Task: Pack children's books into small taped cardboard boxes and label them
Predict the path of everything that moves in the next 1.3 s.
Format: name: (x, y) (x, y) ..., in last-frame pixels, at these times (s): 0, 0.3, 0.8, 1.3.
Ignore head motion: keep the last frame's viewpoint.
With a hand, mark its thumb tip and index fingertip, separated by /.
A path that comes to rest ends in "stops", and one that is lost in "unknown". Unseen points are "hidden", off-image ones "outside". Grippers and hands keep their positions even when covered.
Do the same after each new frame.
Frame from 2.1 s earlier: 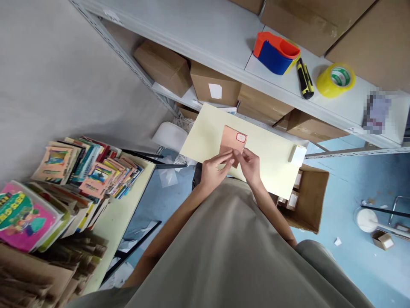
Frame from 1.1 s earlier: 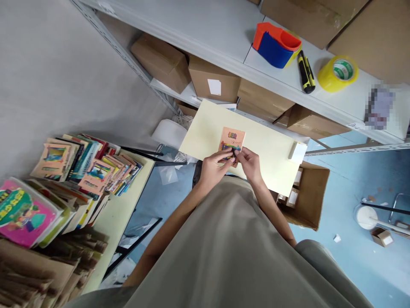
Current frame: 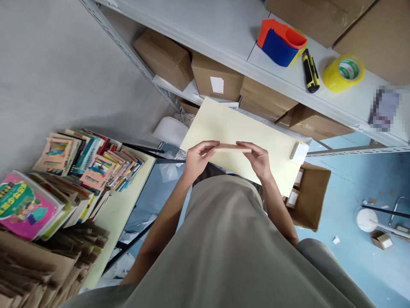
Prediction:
small peach-colored children's book: (231, 148) (231, 146) (230, 144) (239, 141)
left hand: (218, 147)/(217, 146) (220, 150)/(219, 147) (215, 136)/(219, 145) (246, 157)/(250, 158)
right hand: (242, 149)/(239, 145) (246, 145)/(241, 141) (243, 143)/(239, 149) (226, 145)/(224, 146)

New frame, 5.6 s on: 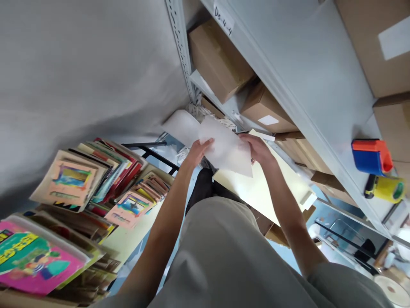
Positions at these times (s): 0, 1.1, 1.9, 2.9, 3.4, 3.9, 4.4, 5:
small peach-colored children's book: hidden (258, 152) (258, 152) (260, 154) (297, 200) (284, 202) stops
white foam wrapping sheet: (225, 147) (377, 272) (276, 198) (260, 188) (267, 194) (271, 195) (271, 193) (274, 196)
left hand: (213, 136)/(212, 140) (352, 288)/(337, 287) (250, 191)/(248, 178) (252, 152)/(251, 148) (292, 195)/(282, 192) (277, 198)/(273, 197) (278, 198)/(273, 197) (275, 195)/(274, 196)
right hand: (239, 137)/(239, 136) (358, 229)/(351, 213) (297, 206)/(298, 197) (264, 206)/(266, 198) (281, 207)/(278, 202) (289, 210)/(287, 208) (289, 208)/(288, 209) (277, 201)/(275, 202)

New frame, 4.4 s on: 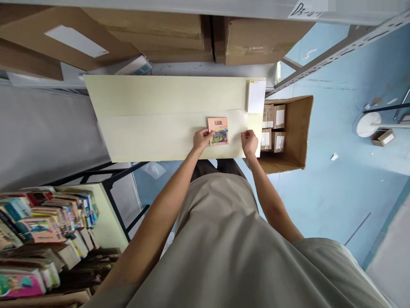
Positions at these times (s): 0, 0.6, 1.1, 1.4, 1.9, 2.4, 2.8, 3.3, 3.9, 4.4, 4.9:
small peach-colored children's book: (218, 131) (217, 128) (217, 128) (217, 131) (216, 130) (211, 130) (202, 135) (197, 132) (193, 133) (180, 142) (180, 142)
white foam wrapping sheet: (179, 135) (190, 135) (190, 136) (194, 134) (194, 134) (189, 134) (183, 136) (181, 134) (179, 138) (167, 145) (167, 145)
left hand: (216, 131)/(212, 134) (209, 131)/(210, 132) (210, 131)/(211, 133) (209, 130)/(211, 134) (227, 145)/(221, 137) (215, 144)/(214, 137) (205, 144)/(206, 145) (198, 143)/(198, 150) (190, 144)/(191, 134) outside (169, 117)/(174, 111)
right hand: (242, 133)/(243, 134) (214, 135)/(214, 138) (215, 140)/(213, 139) (224, 131)/(226, 131) (221, 130)/(224, 135) (211, 135)/(208, 136) (203, 127)/(207, 119) (200, 119)/(199, 111) (200, 145)/(195, 139) outside (169, 29)/outside

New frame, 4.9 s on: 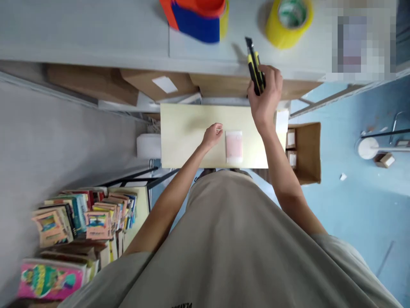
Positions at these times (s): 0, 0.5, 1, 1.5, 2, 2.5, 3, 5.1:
white foam wrapping sheet: (228, 148) (228, 145) (231, 145) (231, 145) (231, 145) (231, 145) (231, 145) (241, 139)
yellow and black utility knife: (255, 67) (240, 154) (225, 144) (224, 141) (224, 151) (227, 171) (238, 158) (246, 37)
left hand: (220, 132)/(224, 127) (225, 151)/(227, 143) (214, 145)/(223, 138) (215, 144)/(224, 139) (218, 146)/(223, 140) (220, 148)/(224, 139) (218, 149)/(222, 138) (244, 146)/(238, 146)
right hand: (253, 83)/(252, 69) (238, 157)/(242, 147) (225, 148)/(227, 138) (224, 147)/(225, 135) (226, 158)/(225, 147) (229, 178)/(227, 166) (236, 165)/(238, 151) (241, 147)/(241, 145)

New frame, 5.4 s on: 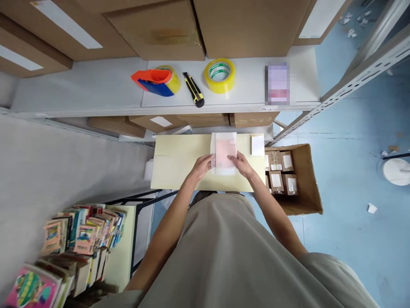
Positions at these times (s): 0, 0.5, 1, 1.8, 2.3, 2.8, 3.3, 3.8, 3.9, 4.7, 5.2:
small peach-colored children's book: (225, 153) (222, 150) (207, 149) (184, 150) (184, 152) (185, 158) (175, 156) (168, 164) (166, 164) (164, 151) (162, 152)
white foam wrapping sheet: (224, 153) (220, 149) (207, 146) (185, 149) (183, 150) (184, 158) (174, 153) (169, 163) (167, 164) (163, 151) (152, 154)
left hand: (216, 155)/(215, 158) (215, 152)/(210, 155) (213, 161)/(213, 155) (175, 151)/(180, 154) (176, 157)/(177, 150) (174, 156)/(176, 159) (186, 167)/(188, 162) (162, 164)/(170, 163) (160, 164)/(167, 164) (160, 158)/(163, 151) (145, 169)/(146, 165)
right hand: (227, 156)/(226, 154) (223, 152)/(224, 149) (204, 154)/(210, 159) (189, 149)/(197, 142) (180, 150)/(191, 156) (182, 155)/(192, 155) (174, 159)/(186, 163) (166, 158)/(185, 167) (164, 159)/(180, 167) (168, 151)/(169, 151) (162, 153)/(168, 152)

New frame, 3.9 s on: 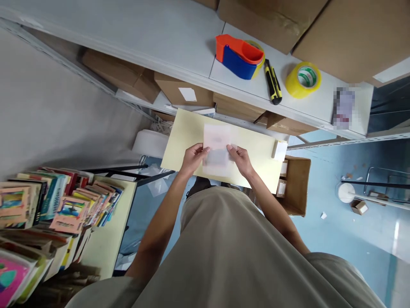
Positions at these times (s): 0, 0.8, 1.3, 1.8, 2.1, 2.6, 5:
small peach-colored children's book: (218, 150) (186, 129) stops
white foam wrapping sheet: (219, 150) (186, 129) (178, 130) stops
small folding cardboard box: hidden hidden hidden outside outside outside (236, 155)
left hand: (211, 148)/(209, 148) (179, 136)/(181, 129) (168, 145)/(168, 140) (121, 227)/(119, 219) outside outside (208, 154)/(208, 151)
right hand: (228, 145)/(231, 156) (192, 131)/(193, 131) (194, 133)/(198, 133) (154, 184)/(160, 176) (93, 251)/(107, 231) outside (265, 168)/(262, 163)

